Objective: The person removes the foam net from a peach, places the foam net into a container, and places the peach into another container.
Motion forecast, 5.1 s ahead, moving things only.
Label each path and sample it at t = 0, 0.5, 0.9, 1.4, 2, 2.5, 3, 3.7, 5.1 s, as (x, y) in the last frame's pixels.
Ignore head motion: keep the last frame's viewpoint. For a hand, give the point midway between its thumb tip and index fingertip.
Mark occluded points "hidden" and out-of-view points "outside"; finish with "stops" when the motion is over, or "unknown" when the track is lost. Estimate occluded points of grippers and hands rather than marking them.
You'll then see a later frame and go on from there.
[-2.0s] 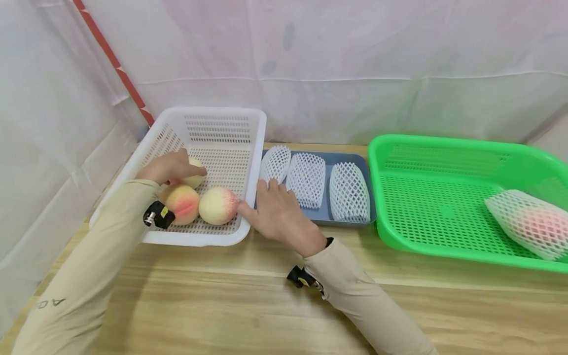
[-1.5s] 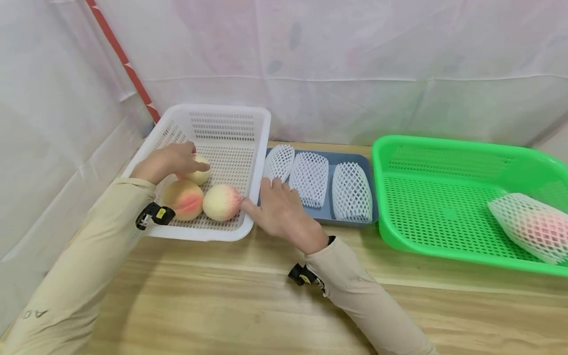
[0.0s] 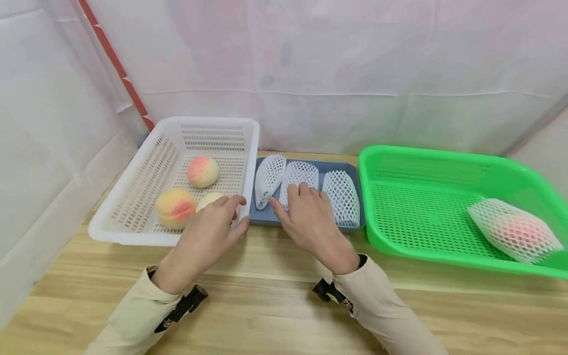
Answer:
pink and yellow peach: (520, 233) (520, 233) (520, 233) (520, 233) (520, 233) (520, 233) (520, 233) hidden (487, 224)
white foam net: (515, 230) (515, 230) (515, 230) (515, 230) (515, 230) (515, 230) (515, 230) (489, 213) (474, 219)
left hand: (252, 212) (262, 210) (280, 205) (305, 212) (329, 197) (350, 192) (368, 201) (376, 218) (379, 216)
right hand: (290, 204) (304, 204) (322, 204) (348, 202) (366, 201) (423, 206) (465, 209) (509, 217) (502, 223)

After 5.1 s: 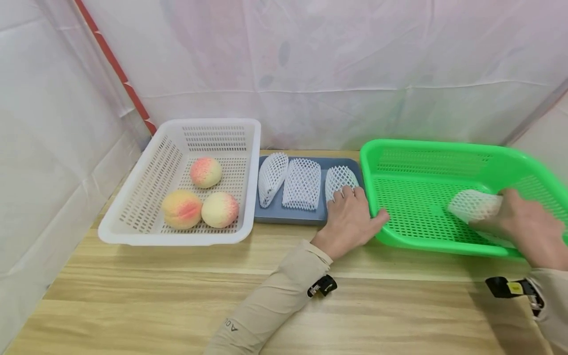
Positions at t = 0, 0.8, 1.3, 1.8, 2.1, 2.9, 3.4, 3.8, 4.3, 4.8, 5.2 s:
pink and yellow peach: (493, 215) (455, 184) (406, 186) (361, 223) (332, 246) (332, 244) (332, 244) (336, 232) (332, 212) stops
white foam net: (479, 210) (440, 181) (394, 184) (349, 221) (322, 246) (323, 244) (323, 244) (324, 231) (319, 211) stops
left hand: (383, 210) (357, 202) (331, 219) (302, 238) (292, 246) (290, 246) (291, 246) (298, 245) (292, 205) (308, 198) (307, 219)
right hand: (509, 214) (465, 182) (415, 185) (366, 223) (338, 248) (335, 250) (338, 248) (343, 235) (339, 214) stops

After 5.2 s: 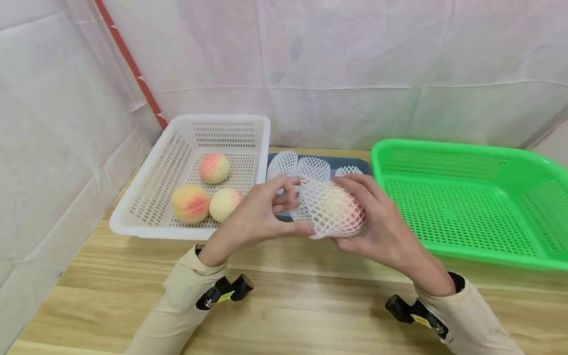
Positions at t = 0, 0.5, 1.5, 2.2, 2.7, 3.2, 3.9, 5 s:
pink and yellow peach: (340, 208) (337, 211) (337, 207) (318, 207) (311, 209) (305, 200) (282, 185) (273, 177)
white foam net: (332, 208) (334, 211) (331, 206) (329, 204) (326, 206) (326, 206) (340, 194) (325, 198)
left hand: (315, 216) (330, 209) (321, 200) (319, 193) (314, 194) (313, 193) (300, 171) (287, 160)
right hand: (344, 211) (345, 212) (347, 212) (344, 208) (343, 221) (348, 217) (371, 190) (354, 200)

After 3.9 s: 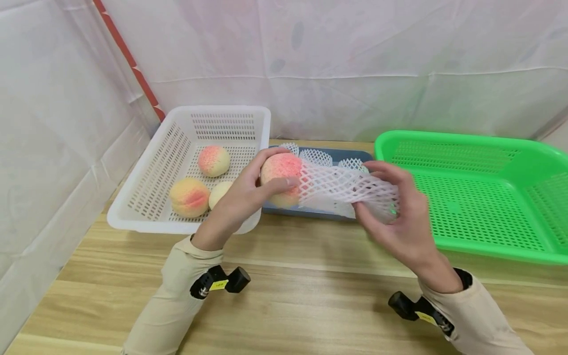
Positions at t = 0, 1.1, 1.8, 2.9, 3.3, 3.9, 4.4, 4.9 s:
pink and yellow peach: (283, 179) (273, 171) (273, 171) (272, 170) (268, 170) (251, 169) (234, 157) (234, 159)
white foam net: (344, 188) (327, 193) (316, 190) stops
left hand: (301, 165) (288, 154) (288, 154) (288, 153) (283, 153) (267, 153) (252, 143) (252, 147)
right hand: (375, 184) (357, 195) (339, 177) (324, 202) (324, 191) (316, 189) (294, 192) (275, 197)

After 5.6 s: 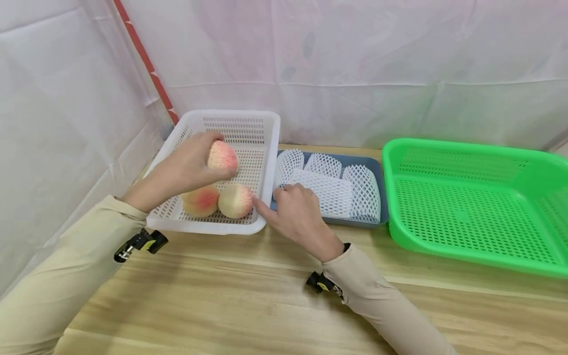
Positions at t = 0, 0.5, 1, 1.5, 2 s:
pink and yellow peach: (219, 160) (193, 157) (195, 162) (193, 169) hidden
left hand: (234, 154) (207, 151) (208, 157) (204, 158) unknown

